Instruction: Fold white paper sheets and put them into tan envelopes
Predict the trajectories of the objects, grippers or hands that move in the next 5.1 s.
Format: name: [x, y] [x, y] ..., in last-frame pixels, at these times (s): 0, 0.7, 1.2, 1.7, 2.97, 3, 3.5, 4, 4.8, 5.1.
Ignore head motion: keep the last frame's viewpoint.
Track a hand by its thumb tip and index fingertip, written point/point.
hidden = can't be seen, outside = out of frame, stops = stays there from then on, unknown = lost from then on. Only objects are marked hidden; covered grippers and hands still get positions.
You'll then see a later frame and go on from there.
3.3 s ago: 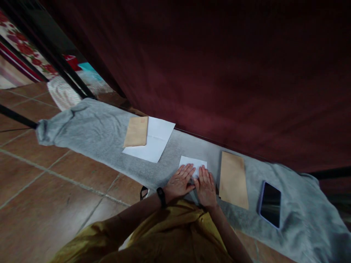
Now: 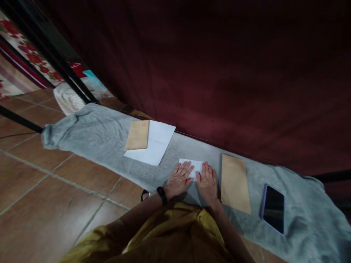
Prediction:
left hand: [192, 180]/[194, 168] [186, 181]/[186, 167] [184, 164]/[187, 157] [183, 162]/[186, 162] [187, 179]/[186, 165] [187, 179]/[186, 165] [189, 180]/[186, 165] [189, 180]/[186, 166] [192, 177]/[194, 167] [191, 177]/[193, 167]
right hand: [198, 174]/[203, 164] [198, 174]/[204, 164] [199, 174]/[204, 164] [201, 173]/[204, 163] [195, 178]/[198, 167] stops

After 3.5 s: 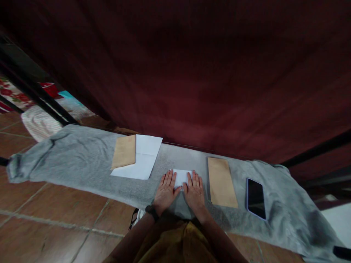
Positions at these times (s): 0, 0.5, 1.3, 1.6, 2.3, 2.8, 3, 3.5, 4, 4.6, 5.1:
left hand: [180, 188]/[176, 174] [180, 188]/[176, 175] [182, 185]/[183, 175] [181, 185]/[183, 174] [180, 187]/[183, 175] [182, 185]/[183, 174] [183, 186]/[182, 174] [177, 185]/[174, 174] [173, 186]/[170, 174] [173, 186]/[170, 174] [180, 188]/[180, 177]

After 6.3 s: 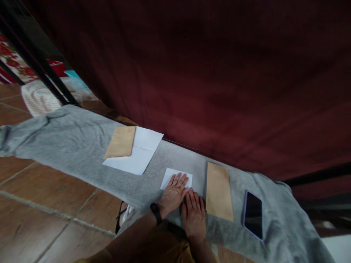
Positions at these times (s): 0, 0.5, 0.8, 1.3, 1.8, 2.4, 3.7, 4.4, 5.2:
left hand: [186, 190]/[188, 179] [173, 183]/[173, 171] [172, 184]/[171, 172] [173, 185]/[171, 172] [173, 187]/[172, 173] [176, 212]/[177, 190] [170, 201]/[170, 182] [178, 189]/[179, 175] [179, 191]/[181, 177]
right hand: [185, 205]/[186, 192] [185, 204]/[186, 192] [185, 204]/[186, 192] [176, 188]/[179, 177] [178, 189]/[184, 177] [180, 191]/[182, 180] [185, 193]/[190, 182] [183, 190]/[189, 179] [185, 190]/[189, 179]

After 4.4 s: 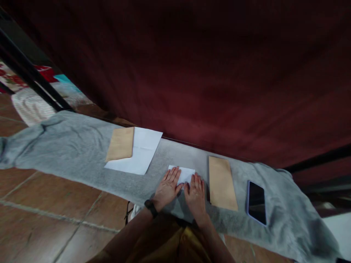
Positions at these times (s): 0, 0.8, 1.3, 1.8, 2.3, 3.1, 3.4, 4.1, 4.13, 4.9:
left hand: [181, 185]/[181, 172] [182, 186]/[183, 173] [184, 193]/[186, 180] [180, 184]/[180, 171] [179, 184]/[178, 170] [180, 191]/[182, 179] stops
right hand: [186, 185]/[191, 175] [188, 185]/[191, 174] [188, 187]/[191, 176] [188, 186]/[192, 174] [188, 185]/[192, 174] [187, 186]/[190, 175] [188, 186]/[191, 175] [186, 187]/[191, 175] [186, 187]/[191, 174] [181, 188]/[183, 176]

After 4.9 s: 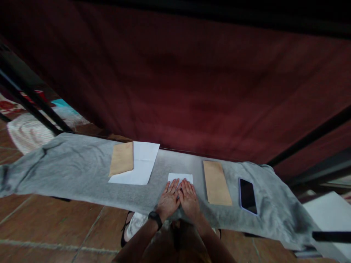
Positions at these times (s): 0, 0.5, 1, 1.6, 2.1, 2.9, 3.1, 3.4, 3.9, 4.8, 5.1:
small folded white paper: [180, 183] [180, 184] [180, 184] [181, 184] [180, 184] [179, 184] [179, 185] [182, 165] [178, 184] stops
left hand: [179, 196]/[183, 184] [175, 195]/[173, 182] [185, 192]/[185, 182] [179, 190]/[178, 179] [179, 190]/[178, 178] [173, 177]/[175, 173] [173, 175]/[176, 175] [174, 172]/[176, 173] [169, 196]/[175, 193] [176, 189]/[177, 178] [174, 187]/[174, 176]
right hand: [182, 192]/[182, 181] [188, 199]/[191, 187] [188, 200]/[190, 188] [183, 188]/[181, 180] [187, 187]/[189, 178] [188, 187]/[190, 177] [189, 187]/[190, 177] [198, 185]/[200, 176] [190, 189]/[187, 180] [182, 187]/[181, 178] [184, 188]/[186, 178]

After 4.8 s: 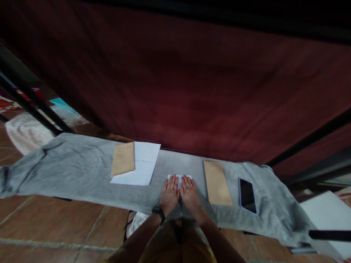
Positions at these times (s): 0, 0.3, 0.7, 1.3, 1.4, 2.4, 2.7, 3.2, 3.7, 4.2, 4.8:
left hand: [178, 190]/[179, 179] [176, 188]/[176, 177] [178, 186]/[176, 175] [178, 186]/[176, 176] [178, 186]/[175, 176] [176, 203]/[179, 192] [174, 198]/[175, 191] [172, 179]/[177, 177] [174, 192]/[180, 191] [174, 200]/[179, 193] [180, 197]/[181, 185]
right hand: [183, 188]/[182, 179] [186, 189]/[187, 179] [187, 188]/[189, 178] [187, 188]/[190, 178] [187, 188]/[190, 178] [187, 195]/[190, 184] [187, 195]/[190, 184] [188, 195]/[189, 185] [200, 194]/[202, 183] [192, 195]/[189, 184] [186, 193]/[191, 183]

